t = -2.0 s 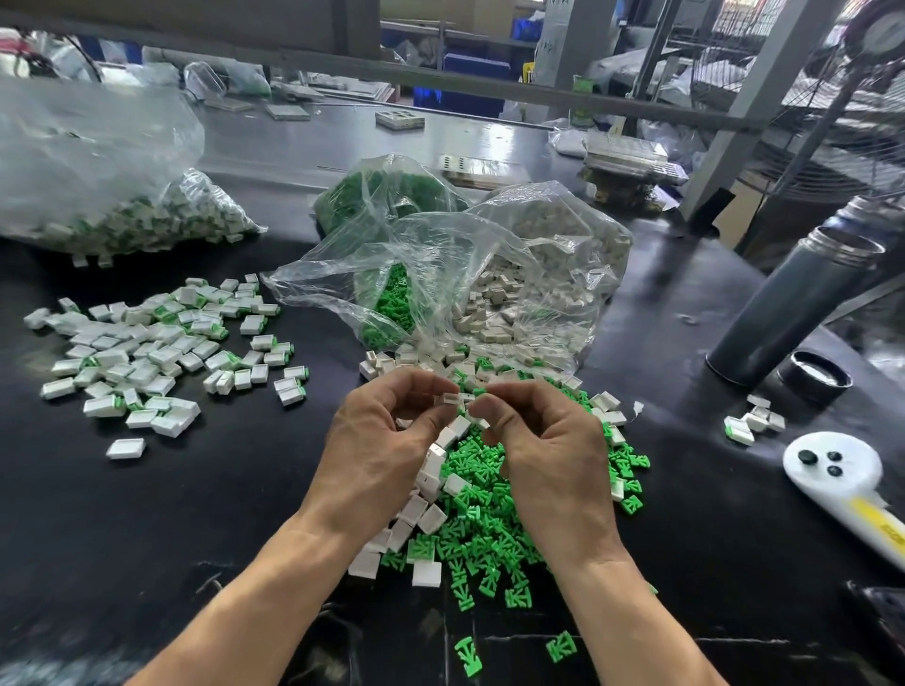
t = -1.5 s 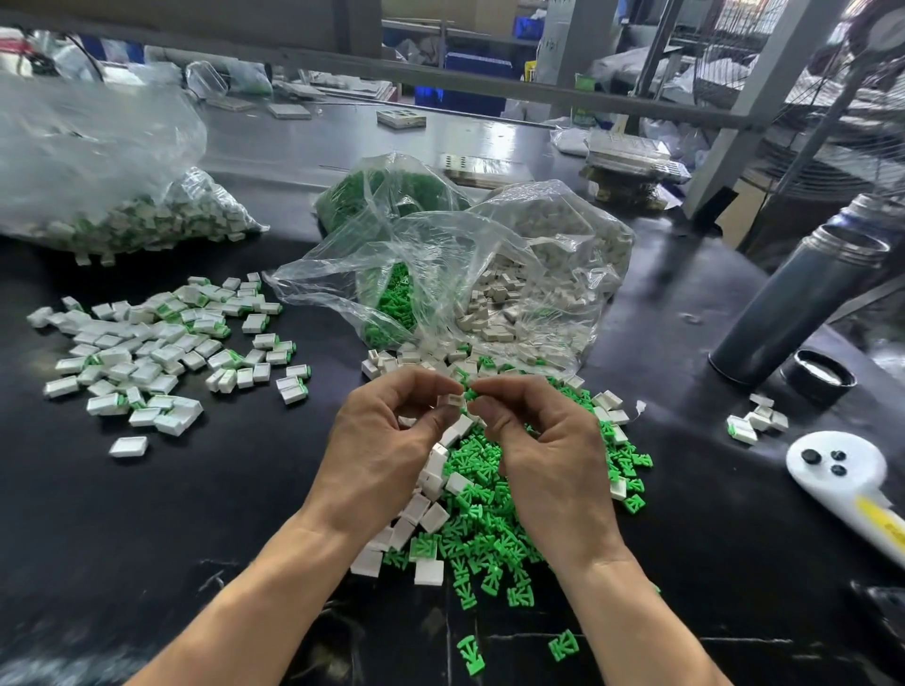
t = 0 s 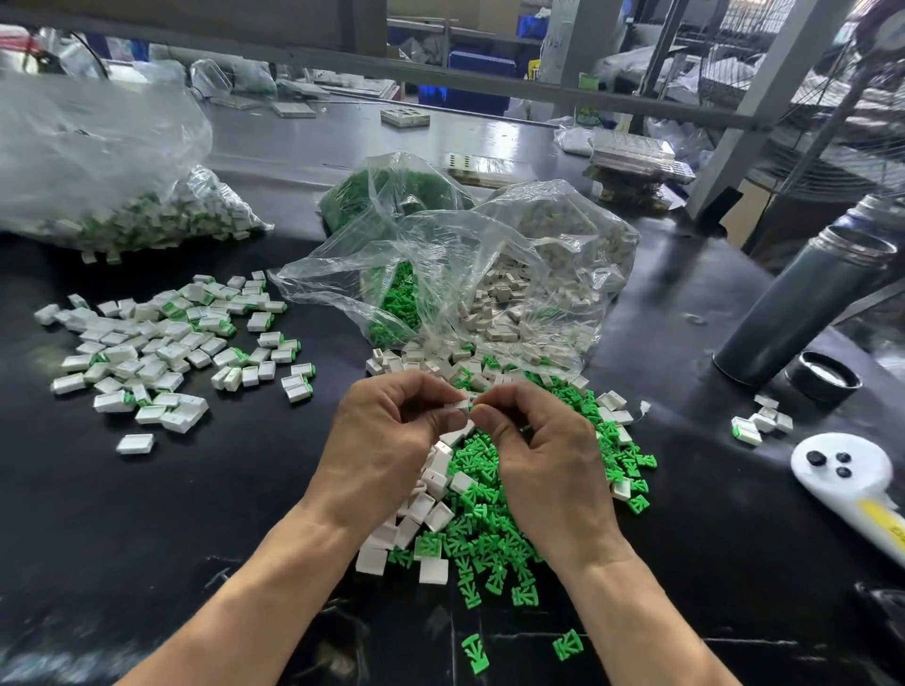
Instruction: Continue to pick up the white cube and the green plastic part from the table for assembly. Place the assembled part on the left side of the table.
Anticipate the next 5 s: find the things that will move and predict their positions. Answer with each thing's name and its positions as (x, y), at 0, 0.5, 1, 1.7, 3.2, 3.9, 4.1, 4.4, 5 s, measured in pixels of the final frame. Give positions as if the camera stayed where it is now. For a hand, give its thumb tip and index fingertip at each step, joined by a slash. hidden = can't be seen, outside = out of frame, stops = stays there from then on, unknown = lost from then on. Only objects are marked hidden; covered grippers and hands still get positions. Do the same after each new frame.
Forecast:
white plastic cube: (461, 405) (460, 418) (454, 409) (494, 419) (477, 392) (461, 405) (396, 394) (321, 382) (333, 378)
green plastic clip: (471, 406) hidden hidden hidden (488, 387) hidden hidden hidden (324, 383)
left hand: (463, 417)/(466, 405) (448, 427)/(463, 418) (455, 418)/(461, 411) (508, 425)/(506, 414) (489, 397)/(481, 388) (481, 413)/(473, 395) (424, 398)/(415, 383) (325, 380)/(315, 364) (427, 408)/(437, 392)
right hand: (474, 411)/(472, 411) (472, 424)/(471, 425) (466, 418)/(461, 416) (507, 372)/(452, 393) (523, 358)/(470, 415) (487, 390)/(482, 400) (501, 413)/(503, 412) (505, 428)/(508, 422) (469, 441)/(469, 423)

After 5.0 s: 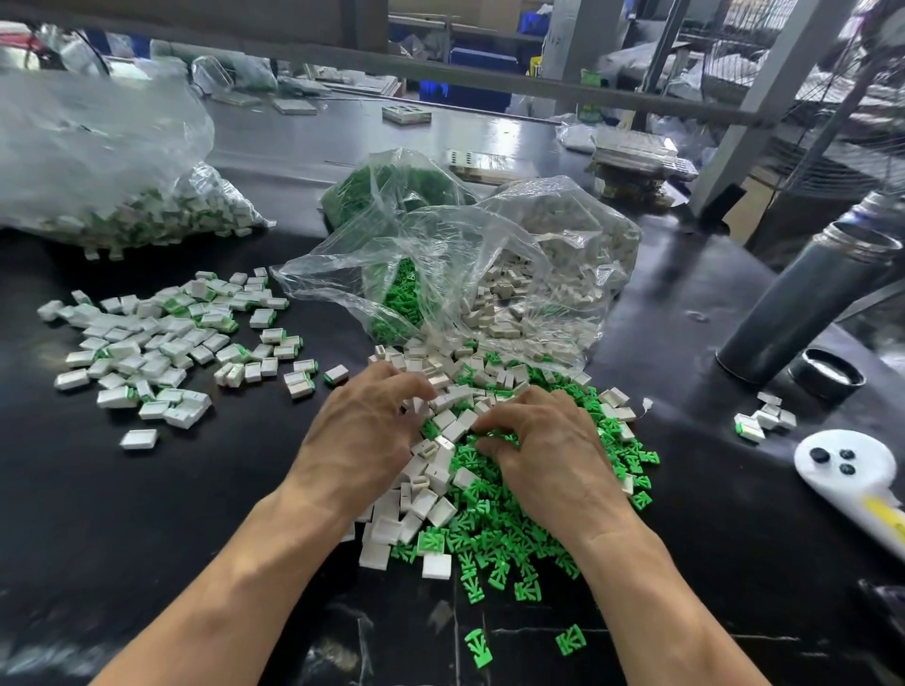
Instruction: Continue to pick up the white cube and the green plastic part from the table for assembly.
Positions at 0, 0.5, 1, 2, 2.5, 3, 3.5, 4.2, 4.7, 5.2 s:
white plastic cube: hidden (447, 380) (461, 378) (467, 387) (468, 402) (469, 414) (487, 407) (498, 408) stops
green plastic clip: hidden (476, 398) (478, 382) (480, 384) (480, 397) (493, 403) (507, 410) (514, 406) (501, 397) (489, 389)
left hand: (429, 404)/(439, 389) (443, 380)/(456, 364) (451, 375)/(454, 364) (476, 394)/(470, 386) (468, 412)/(475, 402) (456, 422)/(470, 412) (496, 410)/(494, 404) (506, 415)/(503, 403) (512, 416)/(513, 402) (515, 413)/(516, 405)
right hand: (472, 437)/(471, 419) (480, 408)/(478, 397) (484, 392)/(481, 382) (483, 393)/(481, 388) (483, 409)/(480, 407) (475, 422)/(473, 421) (521, 359)/(463, 429) (521, 364)/(464, 408) (531, 371)/(470, 402) (535, 375)/(468, 392)

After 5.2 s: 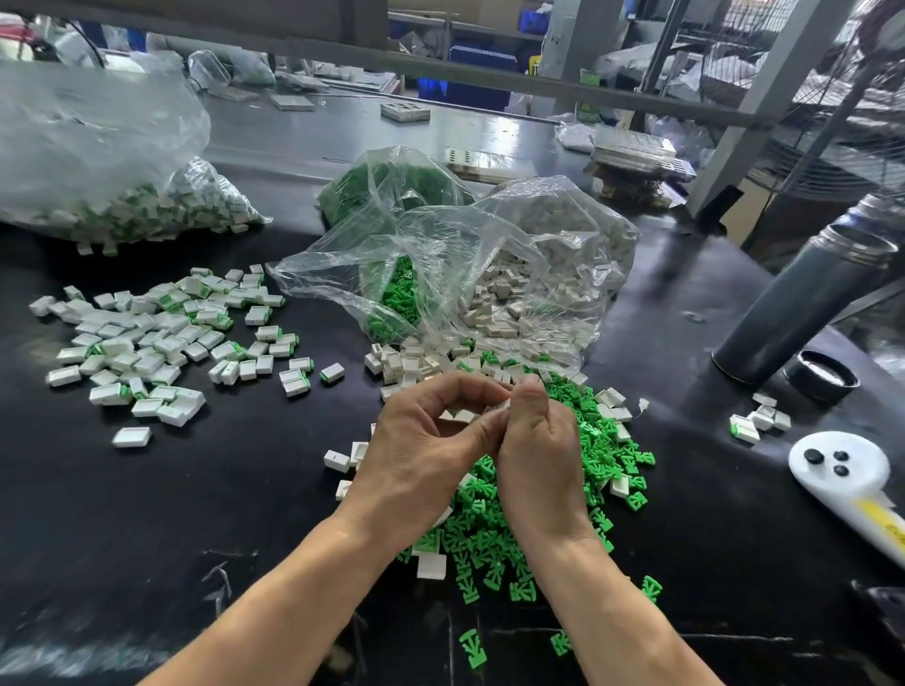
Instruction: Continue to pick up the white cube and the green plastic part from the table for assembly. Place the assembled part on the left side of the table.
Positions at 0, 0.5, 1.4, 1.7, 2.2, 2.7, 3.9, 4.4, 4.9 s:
white plastic cube: (499, 407) (466, 383) (359, 382) (343, 379) (315, 375) stops
green plastic clip: (485, 388) (473, 379) (366, 379) (350, 375) (322, 369) stops
green plastic clip: hidden hidden hidden hidden hidden hidden (486, 384) (485, 392) (474, 399)
left hand: (512, 412)/(513, 405) (476, 390)/(470, 381) (370, 382)/(359, 373) (376, 379)/(371, 371) (444, 415)/(447, 404) (472, 421)/(464, 418) (482, 398)/(478, 376) (476, 402)/(473, 381) (467, 404)/(467, 395)
right hand: (532, 375)/(465, 391) (484, 378)/(479, 383) (523, 397)/(522, 399) (511, 404)/(523, 416) (497, 428)/(506, 428) (502, 411)/(515, 423) (490, 390)/(488, 377) (486, 401)/(481, 381) (480, 405)/(477, 403)

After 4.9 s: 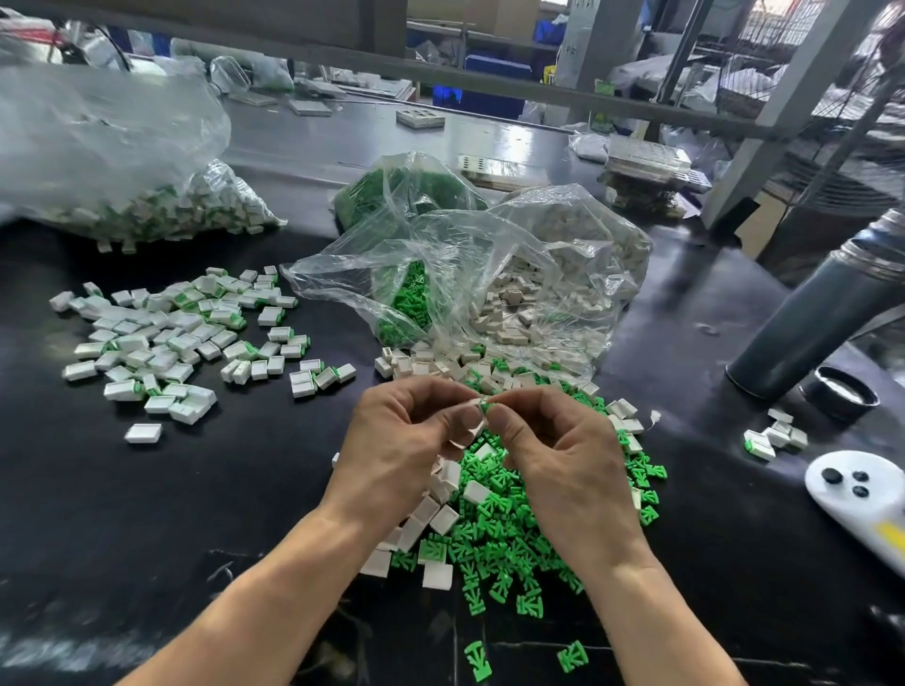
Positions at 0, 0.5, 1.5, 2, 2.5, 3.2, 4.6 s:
white plastic cube: (474, 406) (475, 415) (502, 419) (511, 420) (510, 418) (477, 399) (314, 359)
green plastic clip: (485, 406) (483, 417) (519, 419) hidden hidden (483, 392) (325, 359)
left hand: (477, 411)/(478, 401) (469, 424)/(481, 415) (515, 428)/(516, 417) (521, 428)/(520, 421) (520, 425)/(520, 417) (493, 415)/(482, 386) (476, 425)/(484, 402)
right hand: (490, 412)/(488, 410) (485, 425)/(484, 421) (524, 372)/(466, 420) (533, 386)/(469, 410) (531, 380)/(468, 406) (495, 393)/(490, 398) (518, 423)/(517, 421)

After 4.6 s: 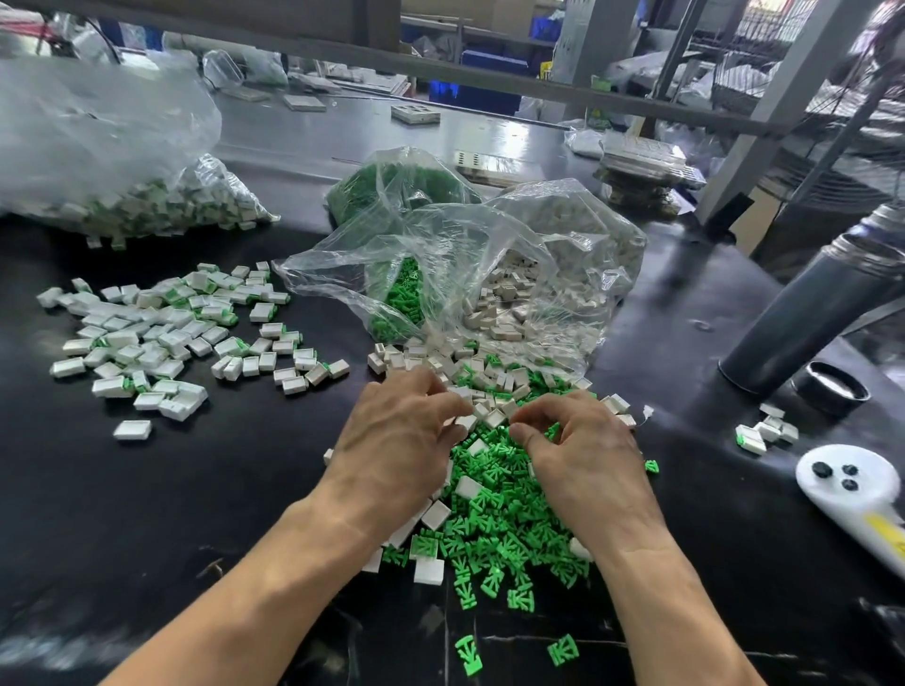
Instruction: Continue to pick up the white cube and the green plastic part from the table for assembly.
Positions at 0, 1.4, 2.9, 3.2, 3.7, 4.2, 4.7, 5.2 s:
green plastic clip: hidden (508, 393) (487, 398) (487, 397) (477, 402) (473, 408) (474, 410) (489, 396)
left hand: (469, 421)/(477, 398) (483, 424)/(479, 413) (474, 416)/(484, 401) (478, 411)/(484, 401) (469, 406)/(471, 395) (459, 412)/(467, 406) (459, 417)/(467, 410) (477, 402)/(479, 393)
right hand: (510, 419)/(509, 416) (513, 393)/(511, 384) (493, 392)/(492, 394) (494, 389)/(493, 391) (485, 402)/(482, 407) (476, 412)/(474, 414) (474, 416)/(471, 421) (529, 366)/(482, 391)

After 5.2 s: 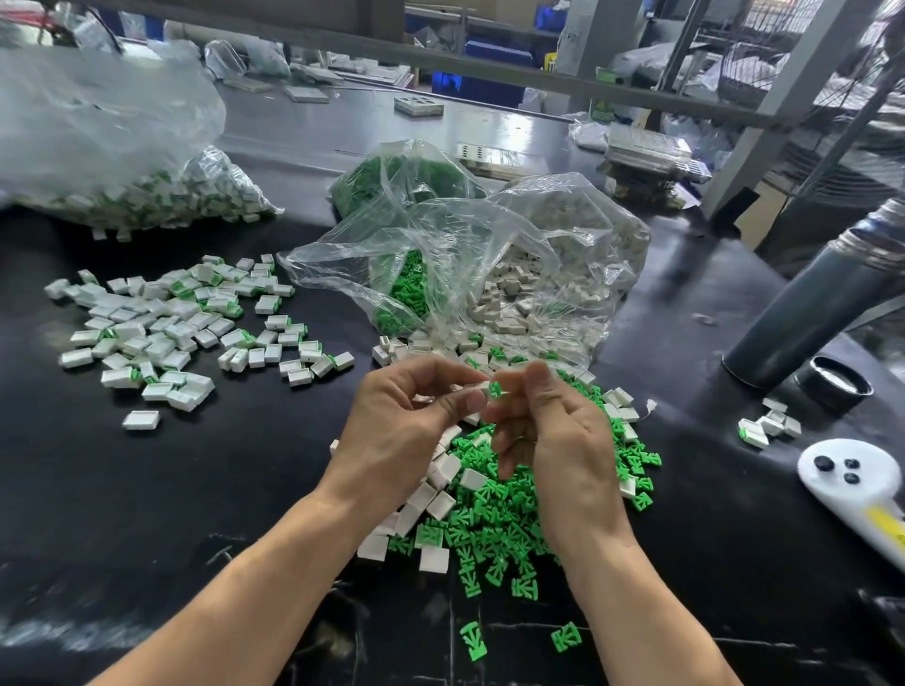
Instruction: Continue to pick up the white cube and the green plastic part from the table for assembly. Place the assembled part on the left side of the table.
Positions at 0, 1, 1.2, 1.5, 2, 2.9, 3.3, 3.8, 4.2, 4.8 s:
white plastic cube: (479, 389) (507, 404) (509, 404) (509, 403) (479, 382) (331, 364) (274, 357) stops
left hand: (483, 394)/(484, 386) (517, 408)/(520, 403) (519, 407)/(521, 403) (520, 409)/(524, 403) (489, 393)/(487, 384) (324, 356)/(308, 330) (423, 407)/(436, 402) (424, 399)/(439, 387) (422, 401)/(430, 399) (425, 400)/(429, 388)
right hand: (535, 359)/(488, 384) (535, 373)/(469, 401) (539, 374)/(472, 400) (538, 375)/(473, 400) (507, 368)/(493, 382) (505, 385)/(507, 407) (488, 432)/(480, 425) (470, 448)/(466, 442) (472, 458)/(470, 447) (488, 416)/(482, 397)

